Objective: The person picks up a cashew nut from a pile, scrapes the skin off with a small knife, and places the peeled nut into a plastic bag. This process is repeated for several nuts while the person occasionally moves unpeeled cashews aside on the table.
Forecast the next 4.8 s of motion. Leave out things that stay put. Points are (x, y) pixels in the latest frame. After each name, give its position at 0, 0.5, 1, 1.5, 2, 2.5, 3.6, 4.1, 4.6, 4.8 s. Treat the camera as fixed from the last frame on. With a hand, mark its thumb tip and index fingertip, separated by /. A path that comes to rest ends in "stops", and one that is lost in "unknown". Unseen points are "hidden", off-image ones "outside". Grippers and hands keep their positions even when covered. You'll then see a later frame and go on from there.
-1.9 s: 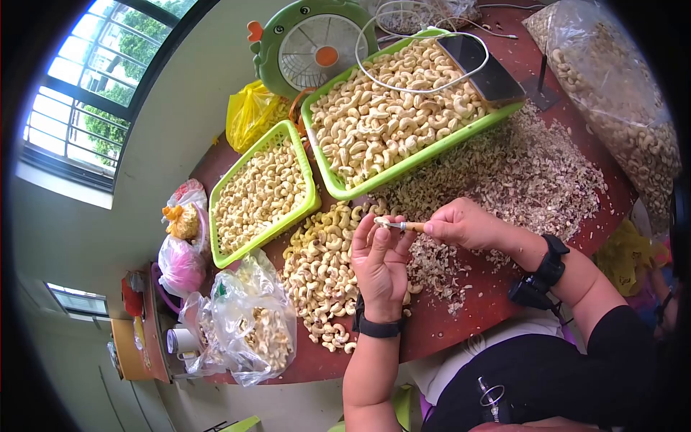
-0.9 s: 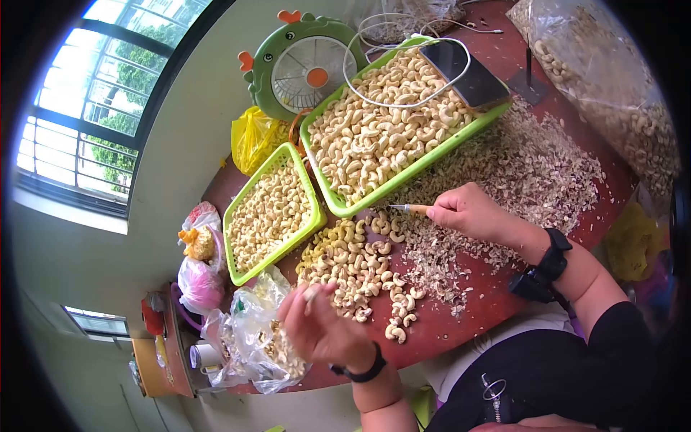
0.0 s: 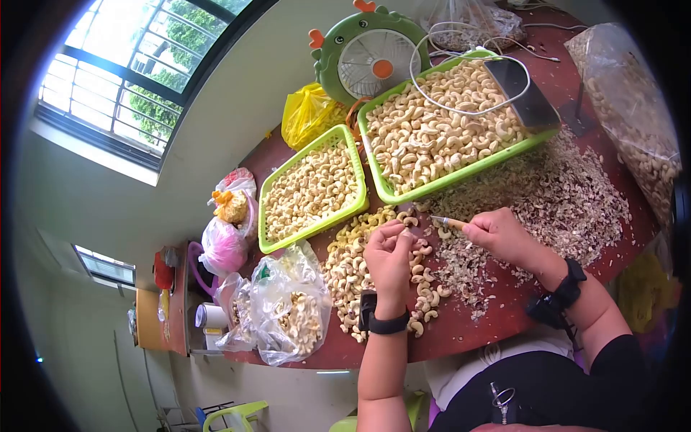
small knife with wooden handle: (453, 224) (447, 236) (445, 244) (447, 241) (446, 244) (453, 232) hidden hidden (453, 236) (452, 240)
cashew nut: (406, 230) (415, 236) (423, 238) (431, 242) (426, 238) hidden hidden hidden hidden (393, 333)
left hand: (406, 231)/(406, 226) (408, 236)/(410, 225) (423, 249)/(422, 227) (423, 246)/(429, 236) (422, 246)/(425, 231) (420, 249)/(427, 246) unknown
right hand: (465, 230)/(477, 241) (458, 241)/(470, 251) (454, 250)/(469, 258) (458, 246)/(471, 253) (458, 249)/(472, 258) (462, 241)/(474, 251) unknown

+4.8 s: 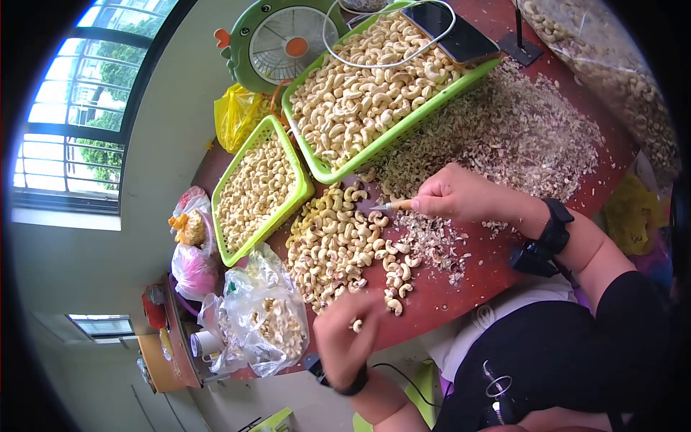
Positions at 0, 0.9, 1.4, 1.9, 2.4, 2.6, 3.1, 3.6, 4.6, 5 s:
small knife with wooden handle: (399, 205) (391, 204) (394, 219) (395, 221) (394, 219) (393, 220) (394, 223) (400, 223) (395, 213) (395, 215)
cashew nut: (356, 325) (373, 223) (375, 220) (376, 223) (376, 221) (376, 221) (375, 225) (380, 226) (369, 224) (365, 219)
left hand: (377, 323)/(376, 318) (366, 228)/(369, 216) (371, 228)/(368, 217) (374, 230)/(370, 224) (373, 228)/(369, 216) (372, 228)/(371, 215) (372, 232)/(369, 220) (380, 232)/(374, 223) (369, 229)/(363, 218) (361, 229)/(364, 218)
right hand: (415, 207)/(437, 215) (406, 207)/(430, 216) (405, 223)/(423, 228) (407, 225)/(420, 226) (407, 225)/(419, 225) (407, 226)/(420, 225) (407, 229)/(421, 230) (411, 225)/(422, 225) (408, 215)/(428, 223) (408, 218)/(424, 227)

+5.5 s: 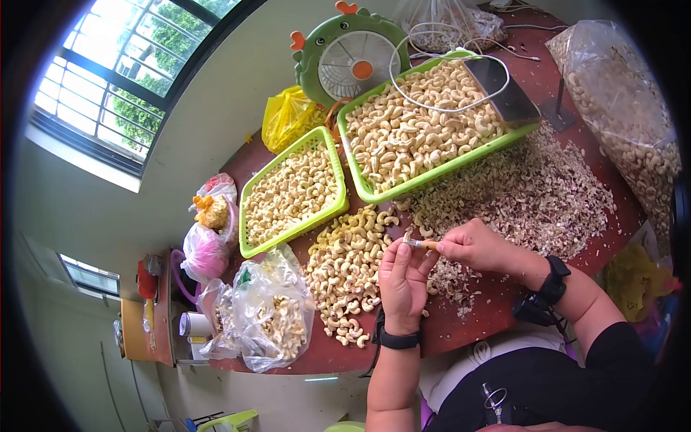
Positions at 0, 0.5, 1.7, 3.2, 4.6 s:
small knife with wooden handle: (428, 244) (428, 245) (437, 224) (435, 224) (428, 241)
left hand: (402, 249)/(407, 241) (404, 251)/(404, 242) (375, 265)/(356, 256) (394, 228)/(393, 217) (401, 243)/(395, 225)
right hand: (439, 248)/(449, 258) (439, 248)/(449, 259) (446, 231)/(458, 248) (447, 229)/(464, 240) (439, 246)/(452, 258)

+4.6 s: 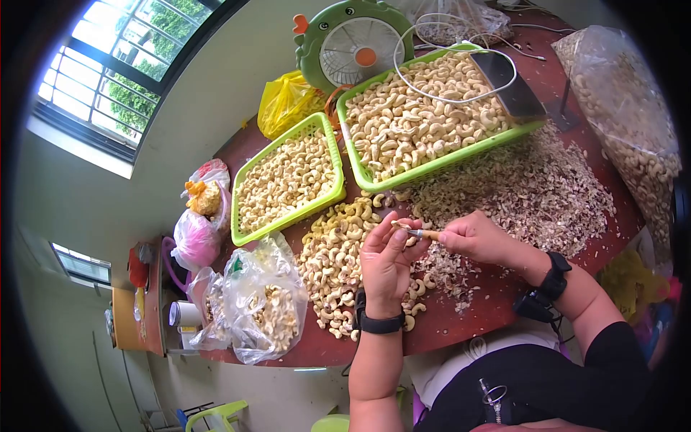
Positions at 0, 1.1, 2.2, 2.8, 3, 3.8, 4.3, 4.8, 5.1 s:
cashew nut: (402, 225) (401, 224) (406, 228) (406, 231) (408, 229) (410, 226) (415, 235) (419, 232) (421, 239)
left hand: (402, 234)/(396, 215) (398, 232)/(395, 213) (408, 242)/(391, 212) (410, 246)/(395, 217) (411, 245)/(398, 217) (412, 242)/(396, 215) (413, 248)/(402, 219) (419, 245)/(408, 219) (423, 253)/(415, 222)

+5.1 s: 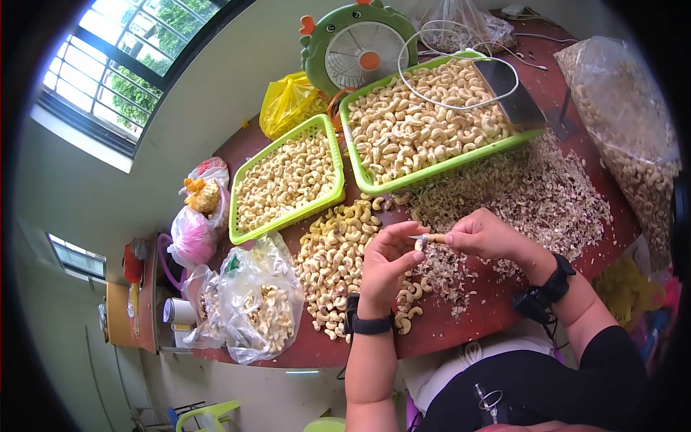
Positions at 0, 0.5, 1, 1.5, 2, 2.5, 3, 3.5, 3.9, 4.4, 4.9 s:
small knife with wooden handle: (434, 238) (434, 236) (433, 239) (431, 243) (431, 245) (435, 236) (441, 224) (441, 220) (444, 217) (441, 220) (430, 244)
cashew nut: (420, 242) (412, 236) (412, 238) (408, 236) (412, 240) (405, 235) (401, 233) hidden hidden hidden (410, 235)
left hand: (422, 255)/(415, 225) (412, 248)/(400, 215) (414, 252)/(409, 223) (413, 251)/(404, 221) (410, 248)/(408, 232) (396, 238)/(396, 231) (397, 237)/(400, 223) (392, 232)/(394, 223) (393, 232)/(396, 224) (403, 246)/(394, 218) (417, 252)/(406, 217)
right hand: (445, 240)/(461, 257) (444, 238)/(460, 257) (443, 240)/(459, 258) (441, 245)/(459, 260) (440, 247)/(458, 261) (445, 238)/(461, 254) (447, 222)/(463, 241) (450, 218)/(467, 237) (452, 217)/(469, 232) (450, 223)/(468, 236) (441, 243)/(459, 257)

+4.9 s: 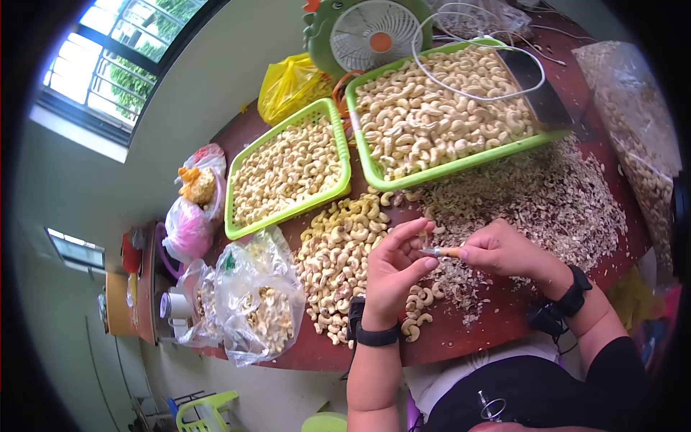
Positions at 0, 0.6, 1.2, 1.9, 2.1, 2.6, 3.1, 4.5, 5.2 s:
left hand: (434, 262)/(423, 221) (438, 259)/(431, 227) (436, 250)/(427, 226) (437, 257)/(431, 232) (436, 256)/(435, 238) (437, 260)/(430, 228) (434, 259)/(433, 235) (439, 255)/(436, 245) (437, 256)/(428, 224)
right hand: (460, 252)/(478, 267) (458, 256)/(474, 264) (460, 250)/(467, 255) (459, 253)/(470, 256) (462, 249)/(474, 257) (461, 255)/(474, 266) (463, 253)/(475, 264) stops

